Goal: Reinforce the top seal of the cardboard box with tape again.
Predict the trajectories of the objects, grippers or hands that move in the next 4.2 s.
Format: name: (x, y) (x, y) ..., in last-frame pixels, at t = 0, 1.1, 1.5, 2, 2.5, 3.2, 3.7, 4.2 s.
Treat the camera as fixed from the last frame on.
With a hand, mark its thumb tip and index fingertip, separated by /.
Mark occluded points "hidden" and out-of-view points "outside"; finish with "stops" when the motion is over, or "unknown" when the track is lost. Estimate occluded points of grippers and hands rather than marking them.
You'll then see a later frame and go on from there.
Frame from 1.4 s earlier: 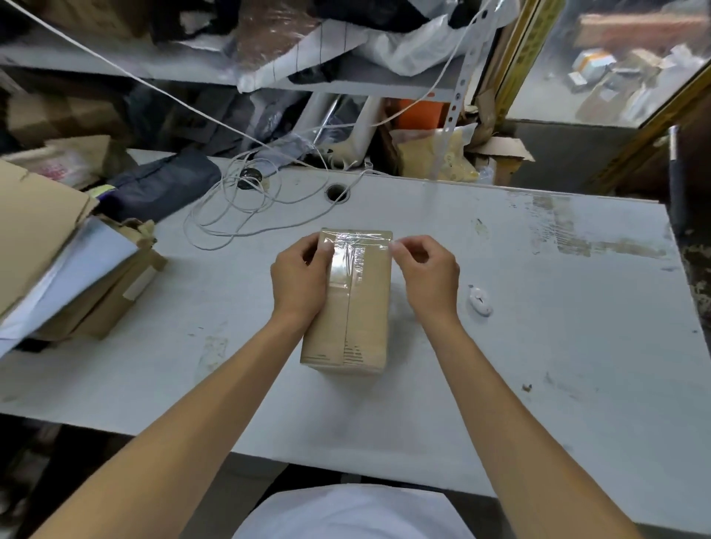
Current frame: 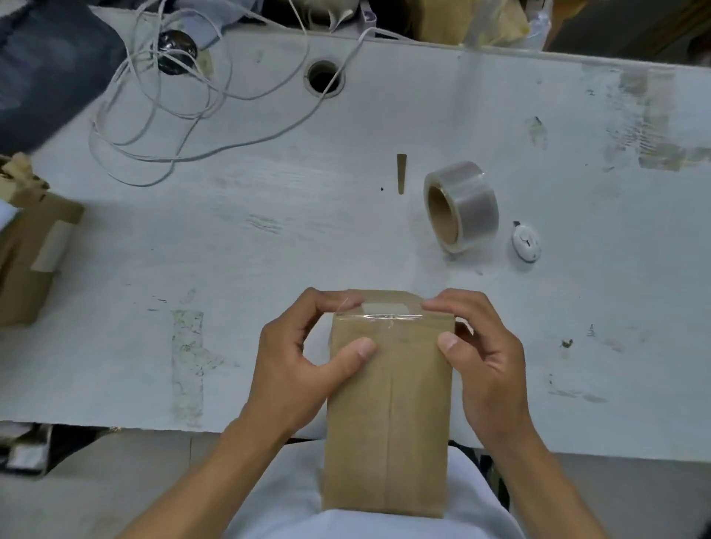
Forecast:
brown cardboard box: (389, 406) (385, 380) (383, 370) (389, 367) (386, 365) (388, 380) (396, 407) (324, 272)
left hand: (366, 335)/(357, 304) (367, 308)/(357, 289) (364, 280)/(379, 272) (388, 317)/(393, 291) (375, 322)/(385, 296) (362, 306)/(361, 251) (434, 346)/(385, 239) (267, 306)/(185, 200)
right hand: (440, 332)/(418, 307) (414, 303)/(419, 293) (412, 285)/(419, 275) (403, 309)/(397, 285) (405, 297)/(398, 281) (410, 313)/(399, 272) (435, 303)/(430, 312) (404, 320)/(421, 243)

